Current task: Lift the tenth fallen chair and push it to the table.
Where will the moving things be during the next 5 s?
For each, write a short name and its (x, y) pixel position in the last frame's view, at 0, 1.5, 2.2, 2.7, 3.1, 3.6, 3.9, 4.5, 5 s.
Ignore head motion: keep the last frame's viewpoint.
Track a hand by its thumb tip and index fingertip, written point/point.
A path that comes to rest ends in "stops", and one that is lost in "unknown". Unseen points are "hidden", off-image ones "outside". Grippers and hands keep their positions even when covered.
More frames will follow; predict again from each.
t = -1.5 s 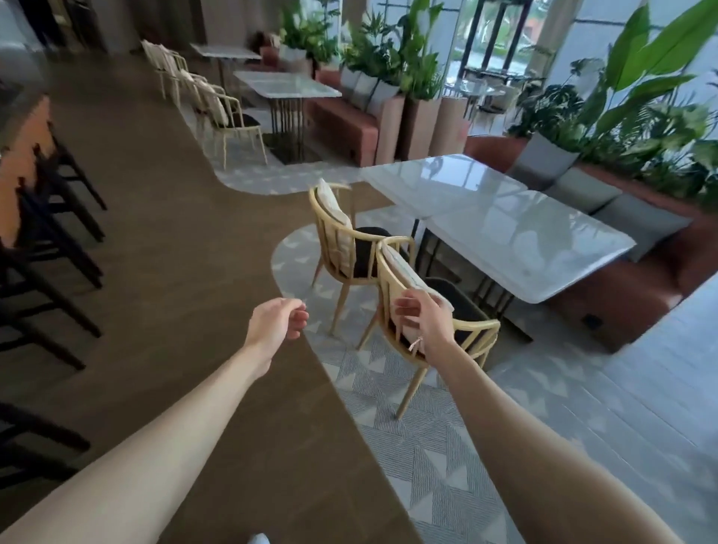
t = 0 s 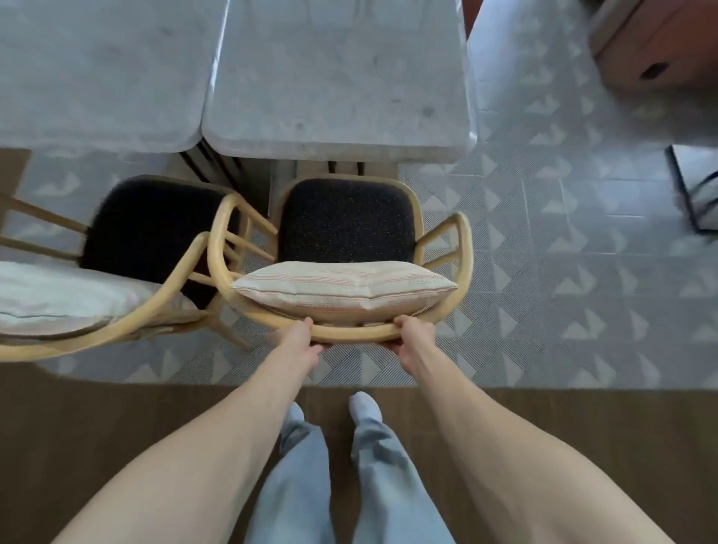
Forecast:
wooden armchair with black seat and cushion: (135, 264) (135, 264) (135, 264) (135, 264) (130, 264) (131, 268) (131, 263) (132, 243) (120, 246)
left hand: (316, 322)/(303, 323) (290, 326)/(285, 318) (247, 315)/(252, 310) outside outside outside outside outside/(8, 303) outside/(15, 307)
right hand: (393, 325)/(397, 320) (368, 326)/(374, 325) (301, 322)/(301, 335) (28, 302)/(32, 301) outside/(7, 356) (13, 343)/(42, 346) (21, 343)/(56, 341) (72, 309)/(92, 308) (75, 310)/(99, 311)

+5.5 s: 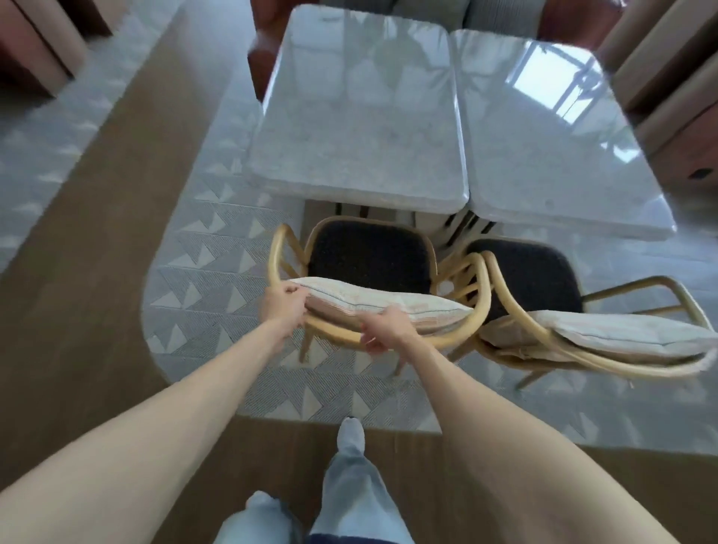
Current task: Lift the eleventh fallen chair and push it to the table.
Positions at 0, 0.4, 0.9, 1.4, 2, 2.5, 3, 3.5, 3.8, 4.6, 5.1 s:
left hand: (303, 293)/(305, 294) outside unknown
right hand: (357, 316)/(361, 334) outside unknown

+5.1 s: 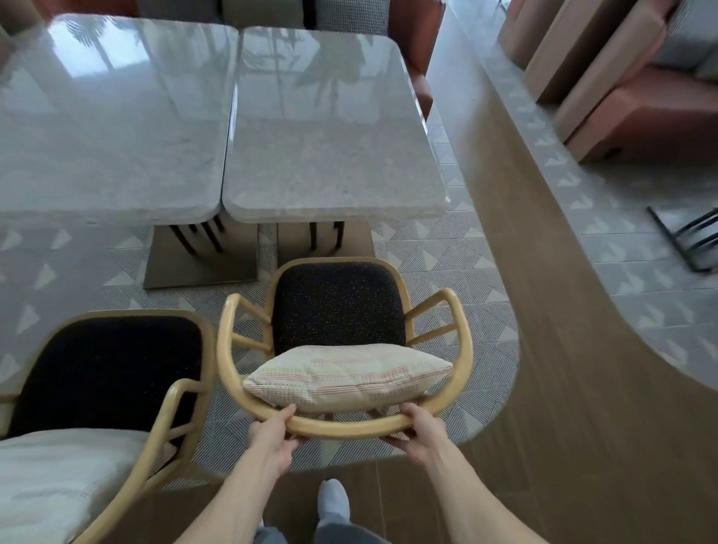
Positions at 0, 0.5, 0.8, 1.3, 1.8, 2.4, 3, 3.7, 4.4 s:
wooden armchair with black seat and cushion: (95, 415) (95, 415) (95, 415) (95, 415) (81, 434) (63, 435) (82, 382) (61, 367) outside
left hand: (298, 415)/(283, 412) (173, 420)/(180, 414) outside outside outside outside outside outside outside
right hand: (396, 415)/(399, 413) (315, 426)/(316, 446) (124, 491)/(120, 505) outside outside outside (52, 485)/(74, 465) (61, 449)/(106, 431) outside

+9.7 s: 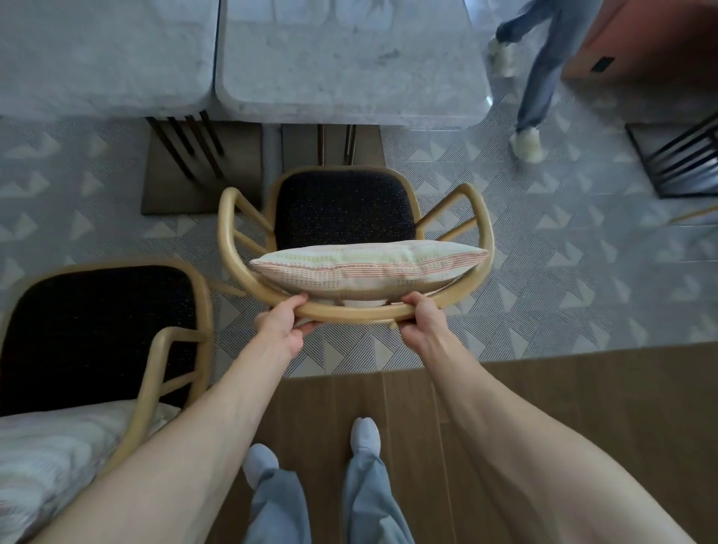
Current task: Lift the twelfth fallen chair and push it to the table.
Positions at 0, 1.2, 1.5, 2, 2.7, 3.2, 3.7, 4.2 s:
wooden armchair with black seat and cushion: (95, 381) (95, 381) (95, 381) (95, 381) (44, 398) (32, 310) (36, 244) (37, 246)
right hand: (396, 301)/(406, 296) outside unknown

